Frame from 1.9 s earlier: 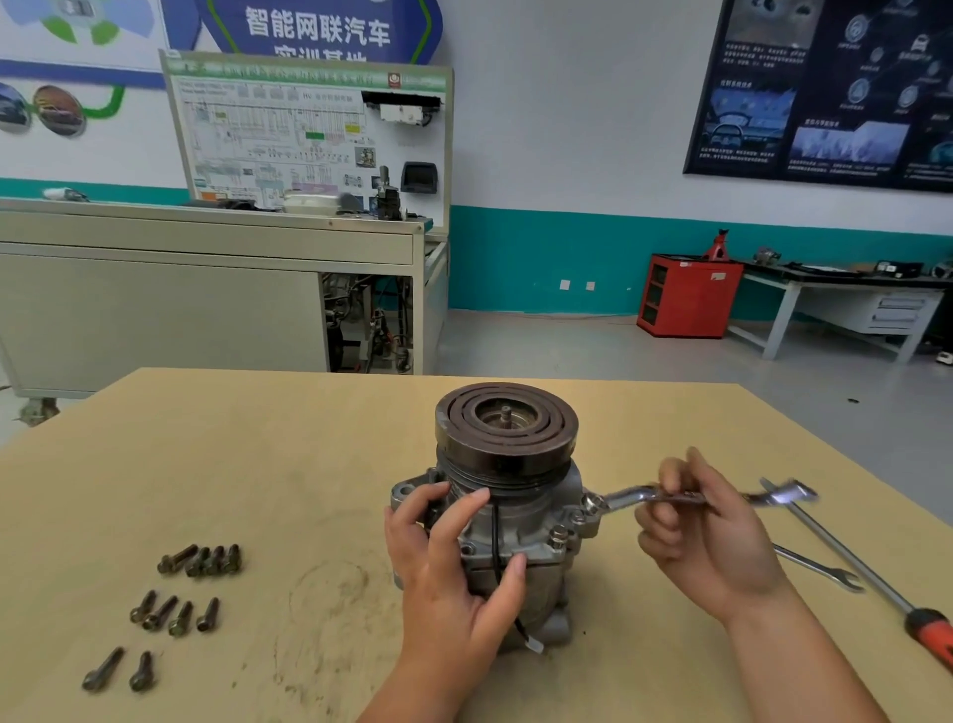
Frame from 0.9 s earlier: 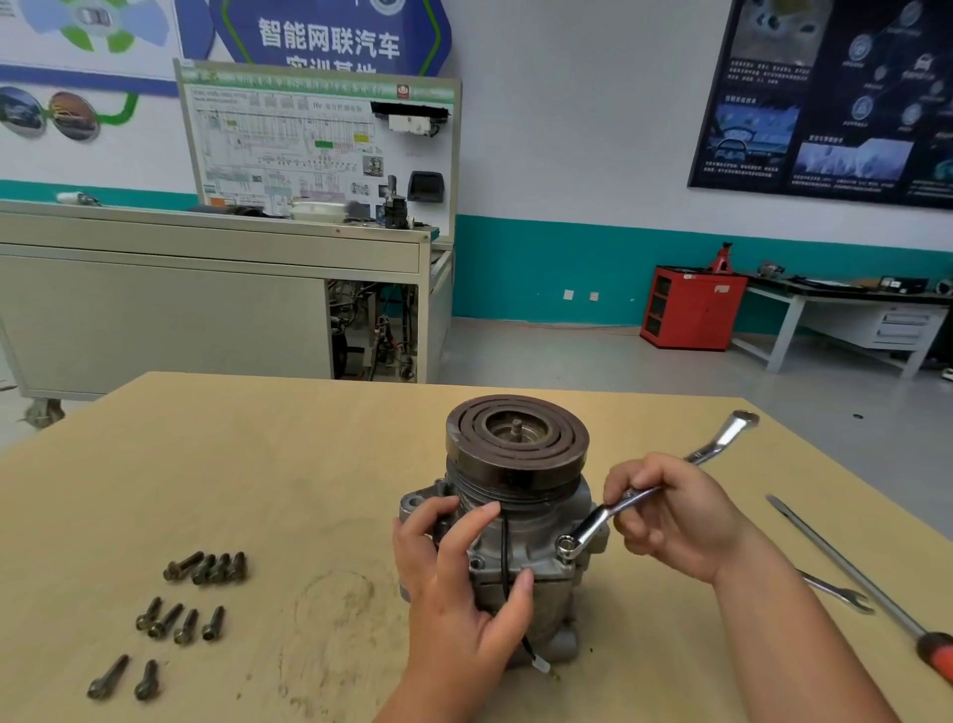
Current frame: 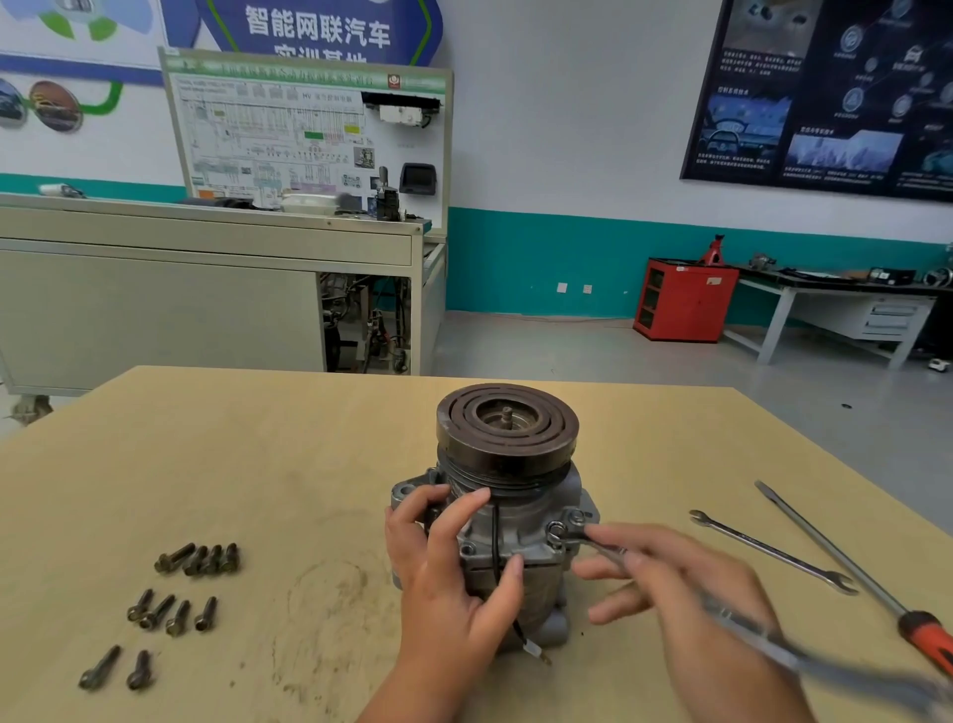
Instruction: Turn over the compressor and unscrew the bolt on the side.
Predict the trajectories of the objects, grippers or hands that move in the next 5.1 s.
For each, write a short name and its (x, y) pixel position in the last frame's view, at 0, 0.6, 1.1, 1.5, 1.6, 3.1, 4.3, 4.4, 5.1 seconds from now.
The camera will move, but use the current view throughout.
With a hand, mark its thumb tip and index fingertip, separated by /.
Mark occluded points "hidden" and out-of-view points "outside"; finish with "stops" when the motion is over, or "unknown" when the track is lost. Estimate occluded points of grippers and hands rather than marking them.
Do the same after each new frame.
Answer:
chrome offset ring wrench: (722, 614) (743, 567) (699, 647) (691, 639) (717, 618) (673, 486) (721, 563) (684, 499) (714, 627)
left hand: (519, 554)/(495, 485) (521, 556)/(496, 486) (519, 555)/(492, 484) (517, 553)/(491, 483) (517, 554)/(490, 485) (522, 557)/(437, 462) (525, 560)/(441, 470) stops
right hand: (620, 543)/(581, 549) (688, 516)/(641, 523) (606, 560)/(577, 527) (604, 574)/(576, 558) (642, 559)/(595, 559) (630, 487)/(601, 508) (620, 485)/(600, 531) (628, 461)/(622, 514) (680, 584)/(618, 548)

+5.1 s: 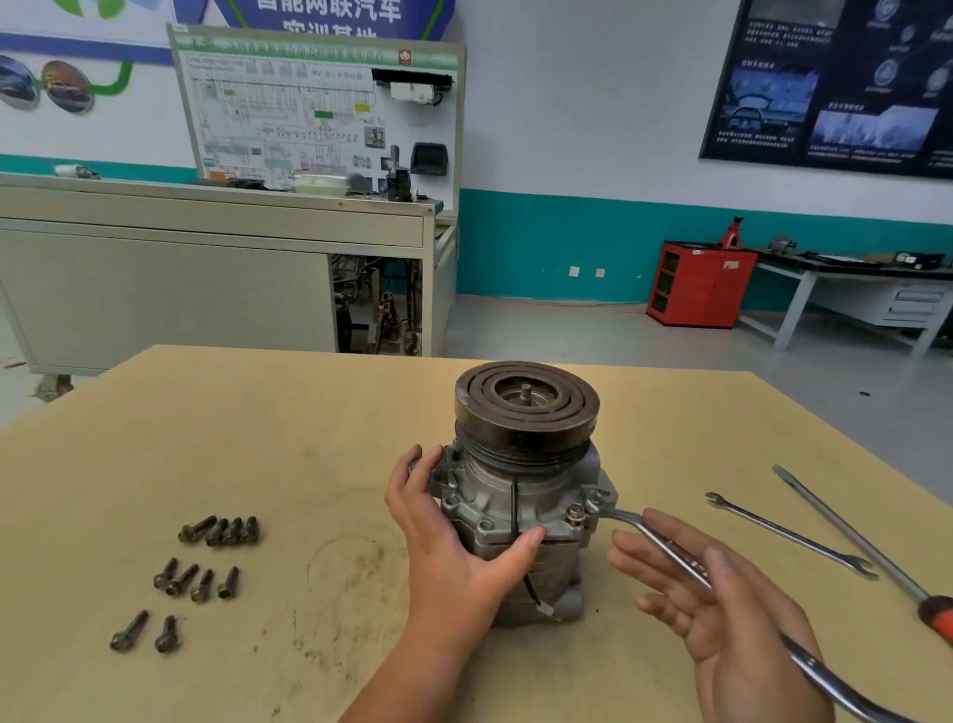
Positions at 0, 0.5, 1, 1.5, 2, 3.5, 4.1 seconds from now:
chrome offset ring wrench: (737, 604) (733, 484) (777, 552) (753, 583) (756, 514) (742, 590) (707, 613)
right hand: (703, 561)/(638, 525) (669, 482)/(635, 500) (702, 506)/(681, 505) (659, 517)/(620, 532) (705, 487)/(680, 489) (683, 548)/(650, 516) (611, 544)/(590, 536)

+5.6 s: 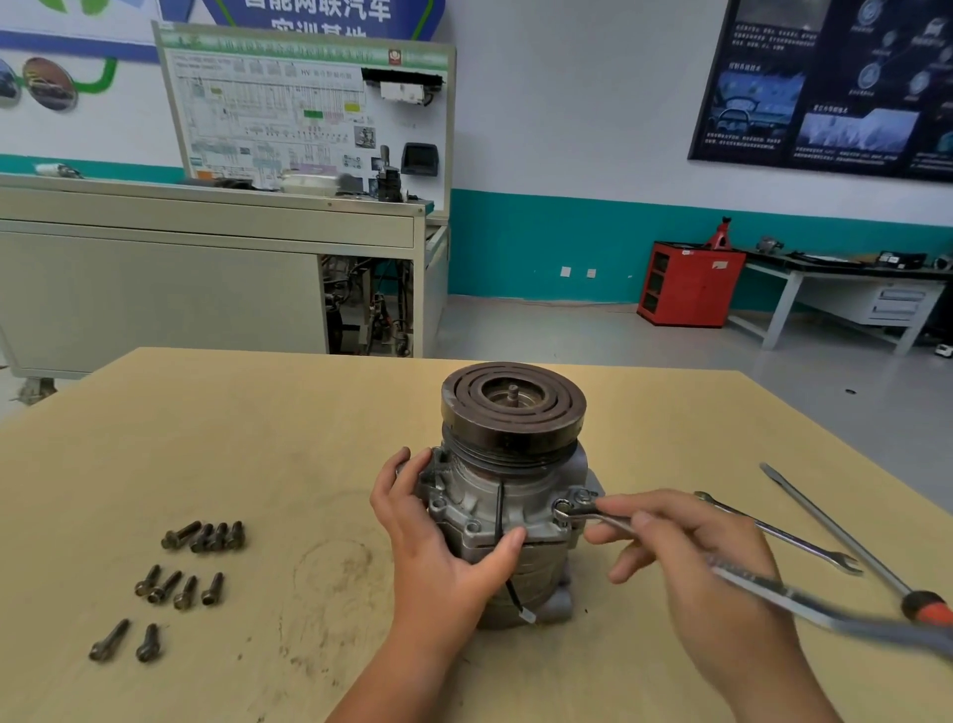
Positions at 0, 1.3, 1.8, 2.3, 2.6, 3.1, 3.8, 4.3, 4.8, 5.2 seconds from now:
chrome offset ring wrench: (722, 569) (711, 485) (756, 525) (737, 541) (662, 454) (737, 602) (649, 439) (763, 605) (745, 603) (666, 457)
right hand: (627, 505)/(593, 521) (638, 478)/(612, 496) (696, 493)/(659, 493) (637, 504)/(600, 522) (624, 458)/(604, 476) (648, 531)/(611, 519) (610, 450)/(597, 466) (697, 605)/(661, 519) (655, 556)/(600, 533) (632, 417)/(629, 457)

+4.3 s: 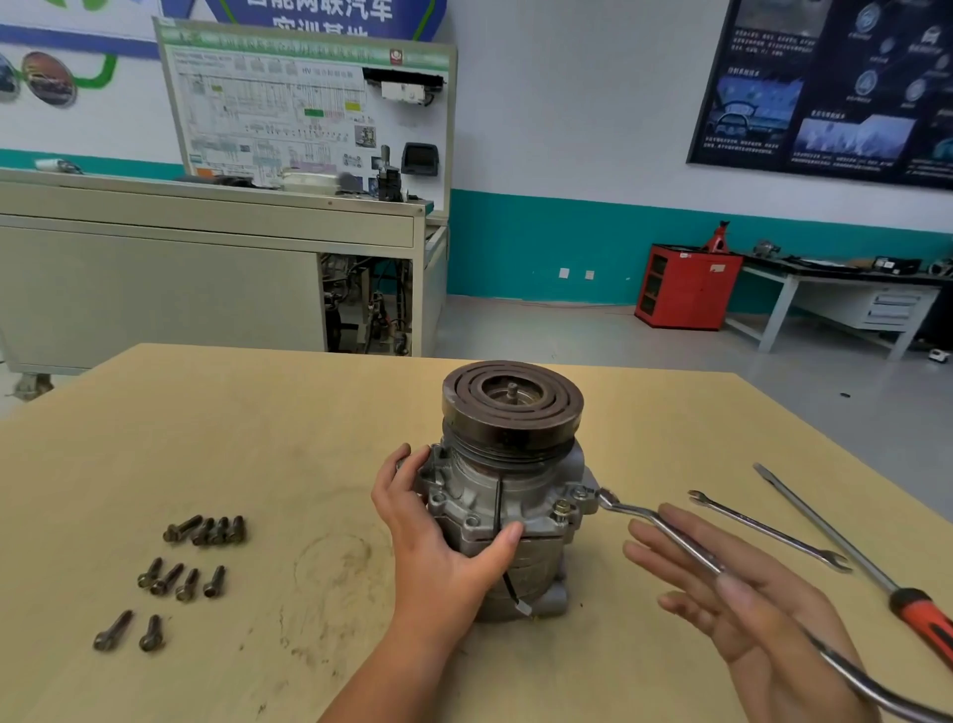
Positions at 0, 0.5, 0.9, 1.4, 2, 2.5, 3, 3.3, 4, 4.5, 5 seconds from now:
chrome offset ring wrench: (752, 596) (735, 594) (661, 455) (721, 601) (648, 449) (774, 547) (734, 559) (669, 458) (721, 598) (710, 592) (669, 436)
right hand: (689, 597)/(656, 514) (648, 549)/(596, 526) (628, 415)/(625, 454) (641, 540)/(618, 519) (613, 454)/(597, 471) (732, 493)/(681, 484) (646, 518)/(602, 522) (634, 449)/(618, 466) (648, 534)/(611, 520) (628, 523)/(592, 523) (632, 432)/(615, 454)

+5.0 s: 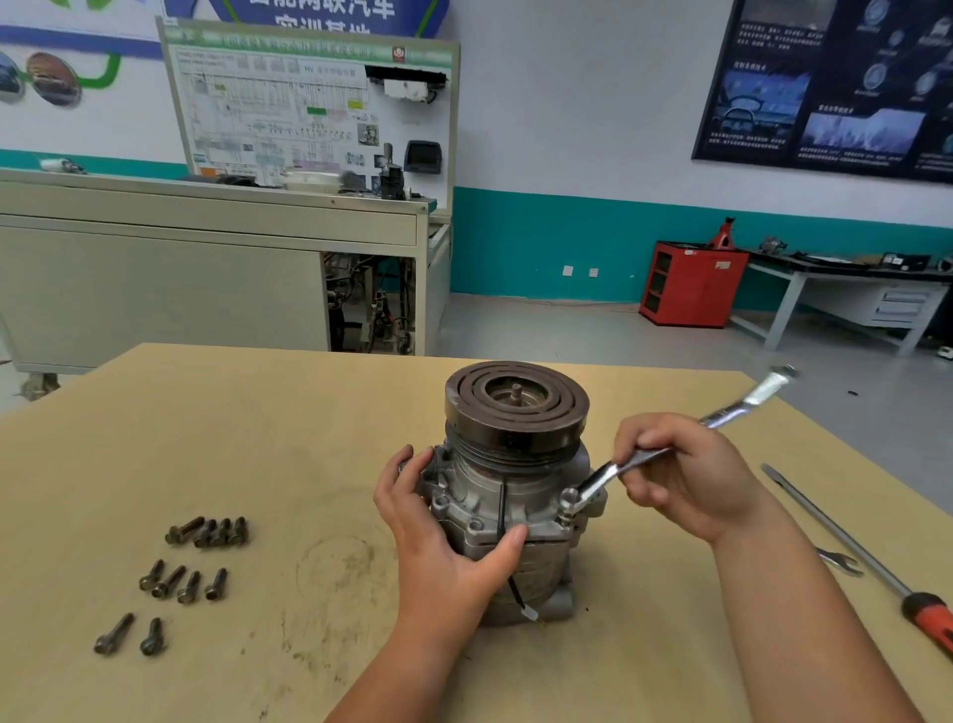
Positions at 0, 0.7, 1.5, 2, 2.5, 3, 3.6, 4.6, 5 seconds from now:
chrome offset ring wrench: (677, 438) (745, 550) (722, 533) (668, 452) (741, 577) (730, 468) (729, 505) (739, 554) (690, 460)
right hand: (639, 434)/(622, 457) (648, 505)/(609, 522) (653, 506)/(629, 522) (626, 435)/(621, 456) (638, 518)/(608, 532) (694, 446)/(686, 451) (640, 487)/(623, 504) (633, 501)/(606, 524) (653, 443)/(649, 448)

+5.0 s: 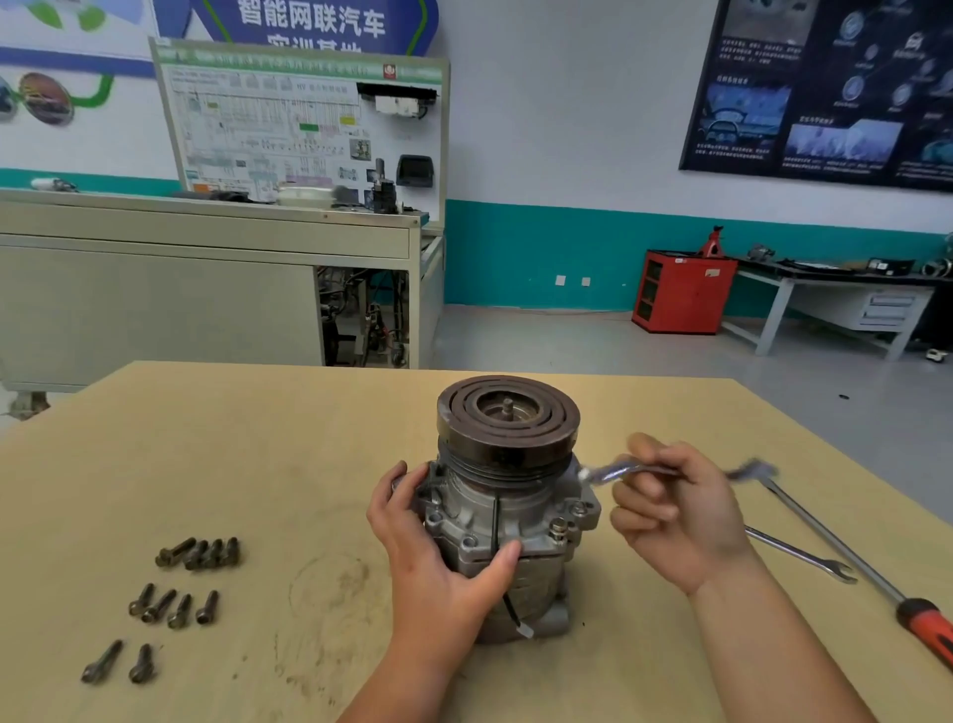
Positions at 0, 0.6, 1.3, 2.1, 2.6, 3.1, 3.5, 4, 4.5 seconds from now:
chrome offset ring wrench: (681, 473) (702, 634) (737, 603) (671, 481) (699, 647) (647, 479) (731, 582) (693, 619) hidden
left hand: (517, 550)/(444, 466) (516, 548)/(443, 465) (517, 549)/(444, 467) (517, 549)/(446, 468) (516, 546)/(446, 467) (519, 548)/(446, 468) (535, 572)/(496, 493) (703, 693)/(681, 583) (664, 639)/(580, 505)
right hand: (643, 456)/(641, 460) (603, 554)/(584, 560) (659, 535)/(637, 539) (633, 458)/(631, 467) (613, 560)/(592, 559) (608, 468)/(606, 484) (671, 532)/(659, 521) (662, 530)/(621, 480) (556, 528)/(547, 518)

